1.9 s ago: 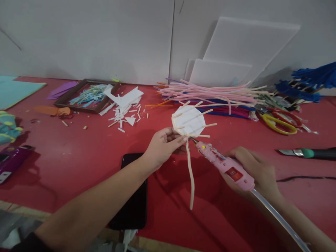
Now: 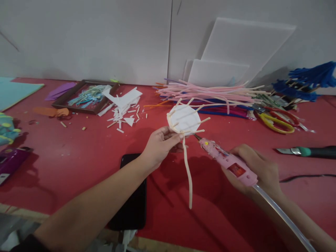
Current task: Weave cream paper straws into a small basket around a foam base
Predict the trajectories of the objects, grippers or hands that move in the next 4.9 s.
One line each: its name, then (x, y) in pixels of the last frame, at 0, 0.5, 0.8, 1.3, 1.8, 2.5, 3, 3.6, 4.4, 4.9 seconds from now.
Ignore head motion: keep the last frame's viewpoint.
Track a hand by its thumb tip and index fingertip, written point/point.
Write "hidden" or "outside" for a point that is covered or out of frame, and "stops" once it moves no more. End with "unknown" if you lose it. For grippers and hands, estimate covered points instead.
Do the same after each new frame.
white foam basket base with cream straws: (184, 120) (183, 120) (183, 119) (183, 120) (196, 130) (200, 131) (200, 132) (201, 135) (203, 138) (202, 138)
pink hot glue gun: (231, 164) (235, 147) (229, 140) (220, 137) (227, 143) stops
left hand: (188, 135)/(180, 135) (187, 134)/(180, 134) (185, 134)/(179, 134) (184, 134)/(181, 134) (196, 149)/(191, 141) (197, 153)/(192, 147) (202, 152)/(194, 146) (201, 154)/(196, 148) (204, 157)/(195, 147) (202, 158)/(197, 150)
right hand: (225, 161)/(231, 163) (230, 152)/(232, 144) (231, 147)/(230, 136) (231, 147)/(226, 134) (201, 167)/(194, 160) (200, 168)/(193, 166) (213, 158)/(213, 160) (214, 153)/(213, 154) (211, 157)/(201, 154) (211, 158)/(199, 155)

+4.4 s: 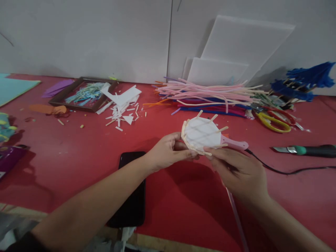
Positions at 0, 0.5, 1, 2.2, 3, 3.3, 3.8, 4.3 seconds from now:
white foam basket base with cream straws: (202, 136) (200, 136) (198, 138) (196, 131) (199, 133) (200, 134) (205, 139) (203, 135)
left hand: (203, 154)/(194, 145) (201, 156)/(196, 148) (203, 159)/(198, 150) (191, 147)/(183, 141) (201, 158)/(196, 141) (200, 159)/(195, 142) (201, 163)/(197, 146) (201, 159)/(195, 141)
right hand: (209, 155)/(199, 152) (209, 156)/(198, 153) (206, 157)/(197, 156) (204, 170)/(204, 179) (202, 158)/(204, 162) (204, 157)/(210, 164) (201, 163)/(203, 164) (204, 157)/(209, 165)

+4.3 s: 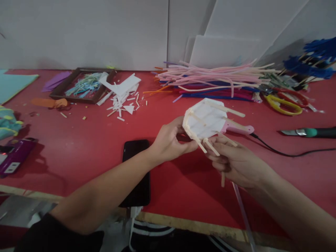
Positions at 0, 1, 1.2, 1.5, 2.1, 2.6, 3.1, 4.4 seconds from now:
left hand: (203, 144)/(197, 126) (203, 143)/(197, 131) (206, 144)/(199, 127) (205, 141)/(200, 128) (205, 142)/(199, 128) (207, 142)/(200, 126) (207, 134)/(196, 126) (207, 145)/(199, 138)
right hand: (206, 141)/(211, 149) (206, 139)/(214, 143) (204, 138)/(215, 143) (202, 140)/(209, 144) (206, 137)/(207, 144) (205, 135)/(209, 142) (207, 140)/(199, 138) (208, 142)/(197, 137)

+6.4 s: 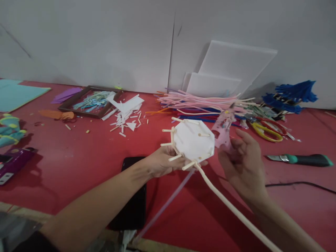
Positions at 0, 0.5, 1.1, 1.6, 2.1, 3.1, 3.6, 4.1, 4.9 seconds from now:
white foam basket base with cream straws: (193, 141) (182, 129) (185, 132) (187, 133) (187, 133) (186, 134) (187, 134) (185, 132) (192, 142)
pink hot glue gun: (225, 129) (273, 141) (245, 172) (242, 171) (240, 170) (248, 169) (252, 163) (226, 144) (220, 144)
left hand: (192, 162)/(195, 159) (192, 147)/(187, 144) (196, 152)/(191, 140) (197, 153)/(192, 144) (196, 153)/(192, 143) (195, 154)/(192, 145) (196, 154)/(191, 145) (192, 151)/(188, 146) (195, 161)/(195, 150)
right hand: (219, 152)/(232, 135) (244, 153)/(239, 154) (234, 171)/(231, 164) (233, 170)/(232, 167) (232, 169)/(234, 168) (236, 168)/(239, 168) (239, 162)/(243, 165) (233, 152)/(229, 143) (209, 160)/(209, 163)

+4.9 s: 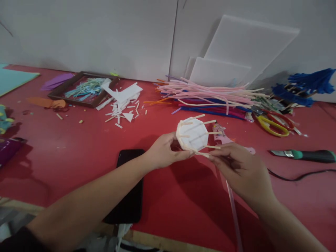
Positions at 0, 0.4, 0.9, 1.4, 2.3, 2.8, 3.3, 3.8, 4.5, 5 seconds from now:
white foam basket base with cream straws: (192, 135) (194, 138) (196, 145) (203, 134) (206, 136) (200, 139) (197, 142) (197, 142) (201, 137) (202, 137)
left hand: (195, 155)/(195, 144) (197, 160)/(197, 151) (197, 169)/(201, 157) (201, 156)/(197, 136) (206, 164)/(198, 144) (203, 167)/(199, 117) (202, 167)/(198, 123) (203, 167)/(204, 144) (201, 159)/(199, 134) (202, 162)/(195, 146)
right hand: (210, 154)/(210, 158) (213, 152)/(209, 152) (210, 160)/(210, 153) (206, 155)/(207, 156) (206, 159)/(205, 159) (203, 160)/(202, 159) (202, 163)/(201, 161) (202, 163)/(200, 162) (203, 160)/(200, 159) (203, 159)/(199, 158)

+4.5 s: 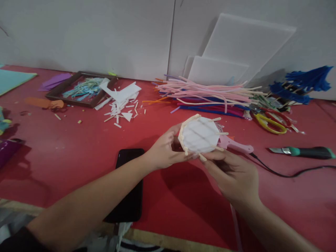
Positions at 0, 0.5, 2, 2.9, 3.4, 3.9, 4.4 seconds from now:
white foam basket base with cream straws: (200, 136) (201, 135) (193, 132) (194, 132) (201, 139) stops
left hand: (200, 157)/(198, 133) (201, 160)/(194, 144) (184, 147)/(184, 143) (196, 151)/(189, 143) (198, 156)/(191, 150) (198, 157)/(191, 150) (197, 159)/(191, 150)
right hand: (202, 158)/(199, 158) (202, 157)/(198, 156) (208, 162)/(203, 163) (204, 162)/(195, 161) (200, 161)/(199, 167) (198, 156)/(203, 165) (199, 158)/(210, 165)

